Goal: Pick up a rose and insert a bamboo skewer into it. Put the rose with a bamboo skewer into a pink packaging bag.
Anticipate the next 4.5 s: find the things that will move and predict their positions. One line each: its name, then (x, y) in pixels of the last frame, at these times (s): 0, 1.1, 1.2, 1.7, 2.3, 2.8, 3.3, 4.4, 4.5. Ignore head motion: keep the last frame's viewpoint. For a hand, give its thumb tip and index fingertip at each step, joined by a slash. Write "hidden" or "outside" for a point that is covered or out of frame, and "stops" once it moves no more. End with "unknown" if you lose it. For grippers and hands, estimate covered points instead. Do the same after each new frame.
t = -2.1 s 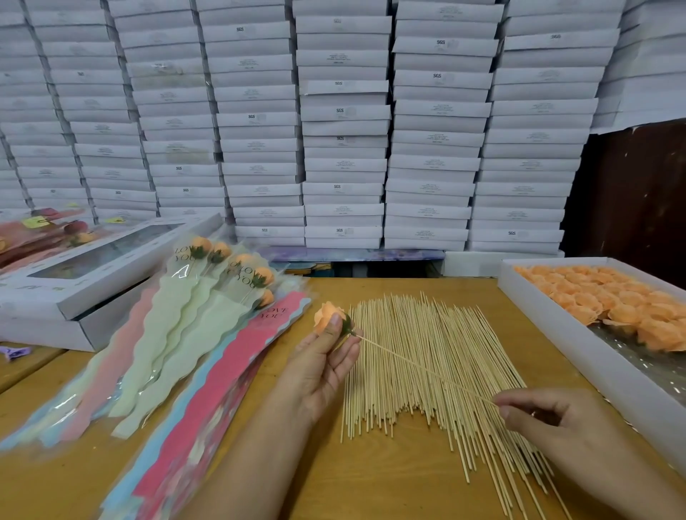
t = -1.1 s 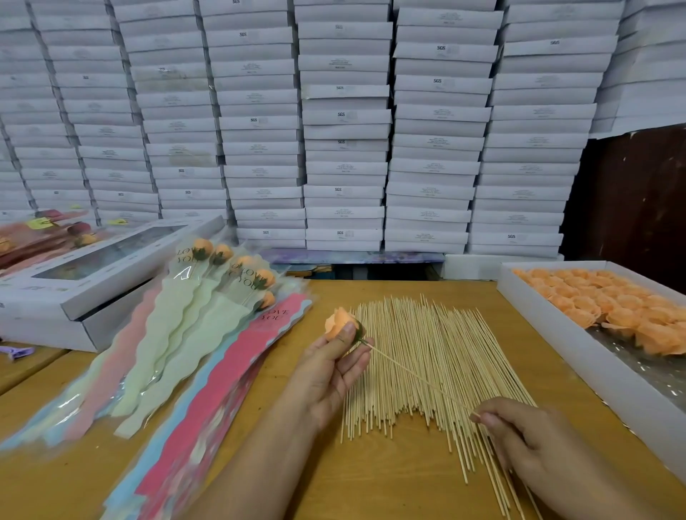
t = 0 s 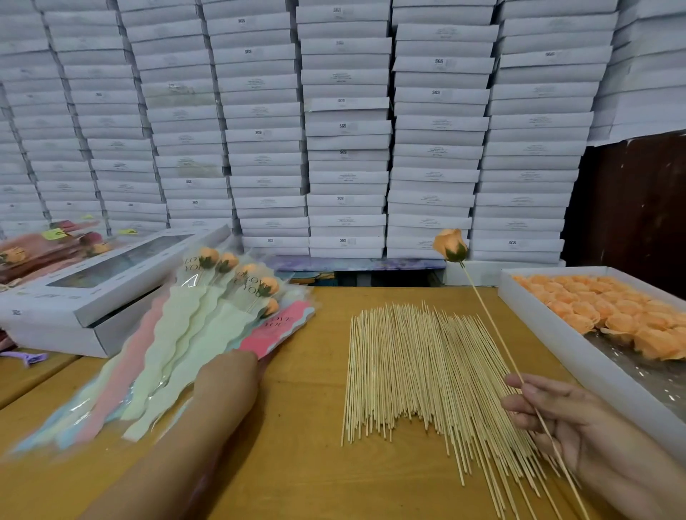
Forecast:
orange artificial rose head: (450, 246) (451, 250) (451, 250) (451, 250) (450, 248) (449, 248) (423, 223) (406, 234) (403, 234)
bamboo skewer: (523, 384) (527, 388) (527, 387) (528, 388) (526, 388) (525, 388) (480, 371) (439, 373) (437, 373)
pink LOVE YOU packaging bag: (257, 343) (239, 405) (222, 441) (290, 423) (294, 425) (311, 425) (390, 422) (397, 458) (396, 459)
left hand: (253, 358)/(249, 371) (260, 345)/(264, 349) (269, 352)/(272, 359) (317, 363)/(301, 363) (331, 377)/(298, 336) (306, 367)/(311, 365) (388, 391)/(387, 375) (391, 377)/(400, 374) (397, 384)/(401, 376)
right hand: (520, 396)/(496, 382) (522, 392)/(499, 380) (522, 393)/(498, 379) (522, 392)/(499, 379) (522, 392)/(497, 379) (521, 396)/(498, 383) (467, 360)/(450, 346) (431, 379)/(419, 364) (430, 381)/(416, 366)

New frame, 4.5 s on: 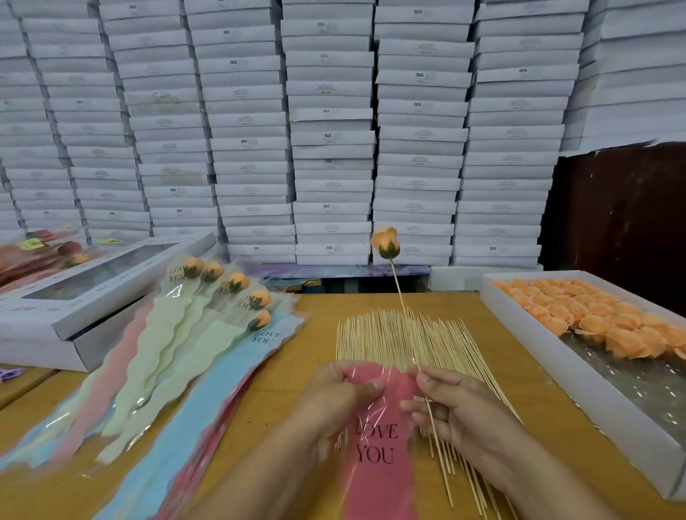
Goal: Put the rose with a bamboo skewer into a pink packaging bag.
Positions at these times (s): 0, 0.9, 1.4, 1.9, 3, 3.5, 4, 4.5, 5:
orange artificial rose head: (386, 242) (454, 111) (408, 165) (402, 175) (415, 212) (404, 223) (416, 232) (406, 253) (376, 240)
bamboo skewer: (421, 377) (445, 238) (414, 288) (405, 306) (402, 341) (394, 369) (399, 386) (396, 404) (409, 382)
pink LOVE YOU packaging bag: (379, 461) (382, 473) (381, 474) (377, 473) (379, 471) (379, 471) (378, 475) (379, 468) (405, 443)
left hand: (383, 390)/(386, 381) (403, 428)/(388, 396) (394, 420)/(381, 397) (391, 385)/(391, 394) (405, 410)/(394, 384) (404, 405)/(388, 378) (406, 425)/(392, 394) (408, 403)/(393, 373) (411, 360)/(399, 342)
right hand: (414, 385)/(401, 371) (432, 252)/(426, 247) (406, 295)/(399, 289) (396, 310)/(391, 305) (396, 309)/(392, 311) (388, 330)/(384, 335) (404, 296)/(397, 300) (395, 317)/(388, 325) (396, 310)/(390, 319)

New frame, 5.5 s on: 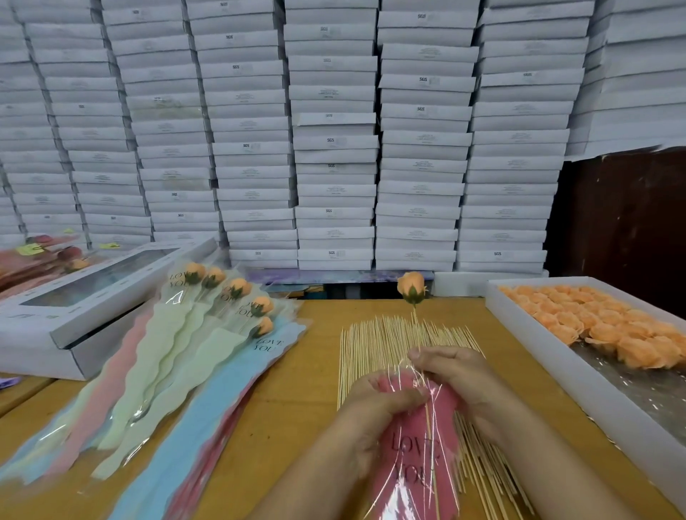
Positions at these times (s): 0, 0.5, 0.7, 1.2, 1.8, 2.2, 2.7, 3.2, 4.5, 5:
orange artificial rose head: (412, 286) (430, 257) (422, 267) (443, 255) (434, 260) (439, 267) (430, 288) (430, 299) (402, 367) (399, 386)
bamboo skewer: (429, 418) (449, 379) (443, 385) (433, 376) (431, 379) (440, 385) (434, 395) (432, 404) (392, 469) (389, 479)
pink LOVE YOU packaging bag: (414, 463) (449, 439) (449, 440) (436, 446) (436, 444) (444, 438) (439, 445) (436, 452) (412, 469) (413, 468)
left hand: (431, 400)/(422, 386) (451, 427)/(463, 418) (453, 421)/(464, 418) (452, 411)/(446, 402) (445, 411)/(447, 410) (450, 413)/(452, 413) (447, 409)/(444, 402) (450, 410)/(447, 405) (419, 373)/(424, 384) (391, 349)/(418, 375)
right hand: (404, 356)/(404, 357) (430, 321)/(424, 317) (420, 326)/(415, 325) (427, 320)/(424, 317) (432, 317)/(421, 319) (433, 292)/(426, 296) (420, 304)/(417, 313) (427, 286)/(430, 286) (402, 339)/(402, 367) (395, 361)/(398, 382)

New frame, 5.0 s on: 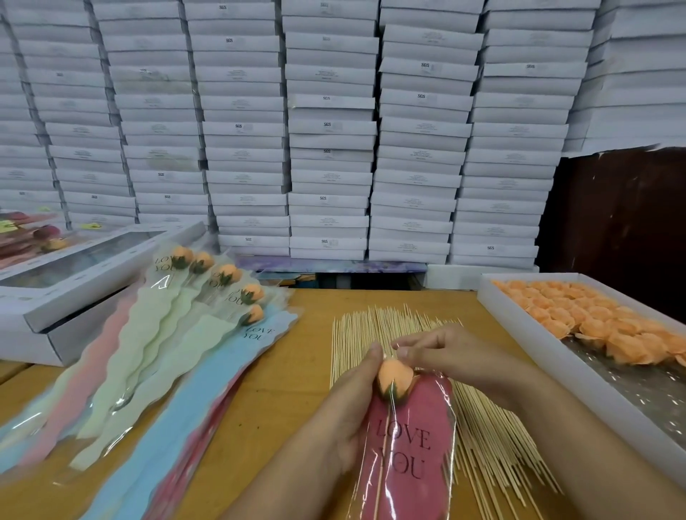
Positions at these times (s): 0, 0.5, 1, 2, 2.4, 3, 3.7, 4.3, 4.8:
orange artificial rose head: (394, 378) (392, 406) (383, 399) (400, 288) (412, 280) (381, 244) (211, 270) stops
bamboo skewer: (383, 472) (375, 487) (395, 490) (404, 381) (424, 377) (375, 334) (166, 343) (170, 338) (170, 338)
pink LOVE YOU packaging bag: (407, 461) (399, 465) (403, 462) (409, 390) (431, 393) (377, 362) (169, 339) (161, 347) (161, 347)
left hand: (387, 340)/(413, 367) (377, 342)/(406, 365) (345, 327)/(377, 329) (420, 400)/(424, 402) (421, 410)/(423, 416) (370, 373)/(375, 373) (144, 364)/(140, 349) (318, 332)/(307, 316) unknown
right hand: (392, 353)/(394, 374) (389, 357)/(384, 380) (423, 365)/(413, 353) (407, 342)/(397, 351) (413, 357)/(409, 358) (435, 337)/(419, 340) (437, 348)/(421, 340) (433, 355)/(421, 345) unknown

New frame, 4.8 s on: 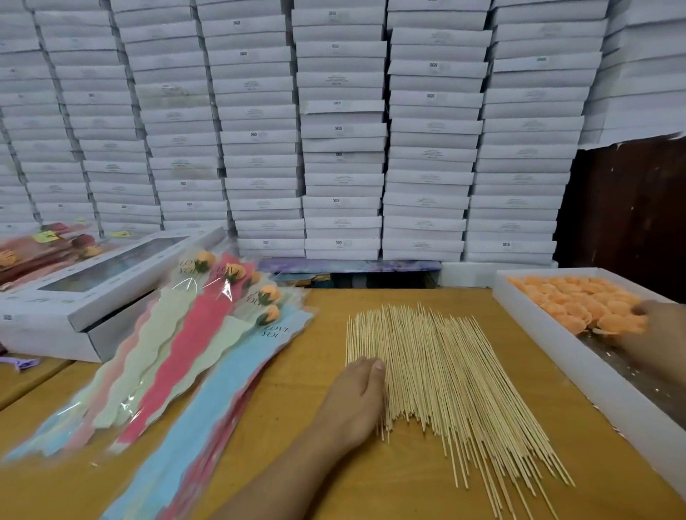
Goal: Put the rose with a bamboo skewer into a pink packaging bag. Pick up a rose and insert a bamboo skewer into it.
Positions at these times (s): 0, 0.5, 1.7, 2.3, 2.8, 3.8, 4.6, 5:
orange artificial rose head: hidden hidden hidden (380, 355) (369, 351) (343, 327) (319, 324) (317, 323)
bamboo skewer: hidden hidden hidden hidden hidden (440, 429) (454, 363) (451, 380)

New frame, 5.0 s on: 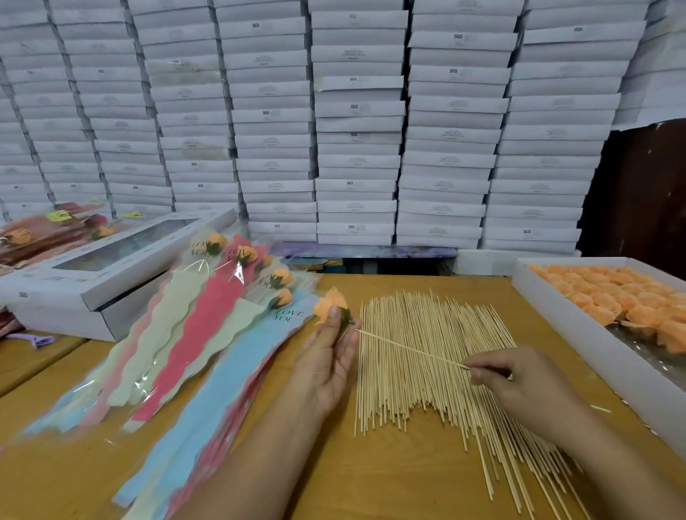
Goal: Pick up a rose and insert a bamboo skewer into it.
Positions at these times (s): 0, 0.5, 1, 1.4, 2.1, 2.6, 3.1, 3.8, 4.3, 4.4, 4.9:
orange artificial rose head: (332, 308) (333, 309) (334, 308) (336, 310) (335, 311) (336, 309) (361, 282) (430, 237) (435, 235) (435, 234) (446, 233)
bamboo skewer: (472, 370) (473, 368) (473, 369) (471, 373) (468, 378) (460, 378) (462, 401) (488, 378) (493, 379) (493, 379) (499, 377)
light blue LOVE YOU packaging bag: (217, 387) (217, 387) (217, 387) (217, 387) (217, 387) (217, 387) (217, 387) (281, 329) (238, 432) (317, 320) (330, 419)
left hand: (343, 313)/(351, 314) (345, 314)/(355, 317) (345, 313)/(355, 317) (348, 316)/(357, 320) (346, 316)/(354, 317) (348, 314)/(356, 315) (352, 287)/(367, 306) (258, 347)/(263, 359) (280, 323)/(276, 344) (301, 344)/(302, 356) (362, 358)/(333, 356)
right hand: (468, 371)/(453, 364) (469, 370)/(455, 361) (468, 371)/(454, 360) (458, 374)/(454, 371) (448, 379)/(450, 375) (454, 375)/(454, 399) (448, 398)/(438, 398) (474, 364)/(459, 359) (478, 360)/(460, 354) (479, 359)/(460, 352) (483, 355)/(466, 346)

